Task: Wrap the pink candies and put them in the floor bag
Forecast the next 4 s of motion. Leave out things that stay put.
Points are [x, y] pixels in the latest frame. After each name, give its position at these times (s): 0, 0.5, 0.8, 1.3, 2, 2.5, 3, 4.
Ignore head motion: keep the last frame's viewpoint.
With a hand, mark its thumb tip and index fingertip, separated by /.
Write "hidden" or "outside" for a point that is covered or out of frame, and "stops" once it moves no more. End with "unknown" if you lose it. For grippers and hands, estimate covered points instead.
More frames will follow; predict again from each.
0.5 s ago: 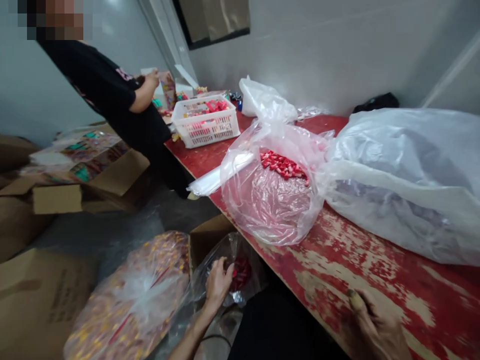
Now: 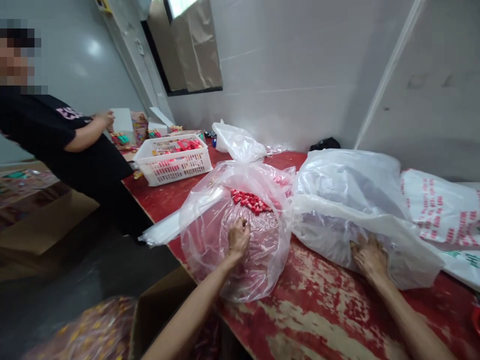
pink candy: hidden hidden hidden hidden [306, 317] [324, 354] outside [316, 357]
clear plastic candy sleeve: hidden hidden hidden hidden [328, 327] [335, 359] outside outside
left hand: [246, 225]/[249, 224] [257, 208]/[255, 210] [257, 212]/[254, 212] [255, 212]/[254, 214] [303, 320]/[295, 303] outside/[316, 342] outside/[309, 353] outside/[305, 350]
right hand: [355, 242]/[357, 236] [351, 240]/[350, 236] [354, 239]/[357, 238] [354, 238]/[358, 237] [340, 342]/[326, 321] outside/[328, 353] outside/[327, 357] outside/[323, 356]

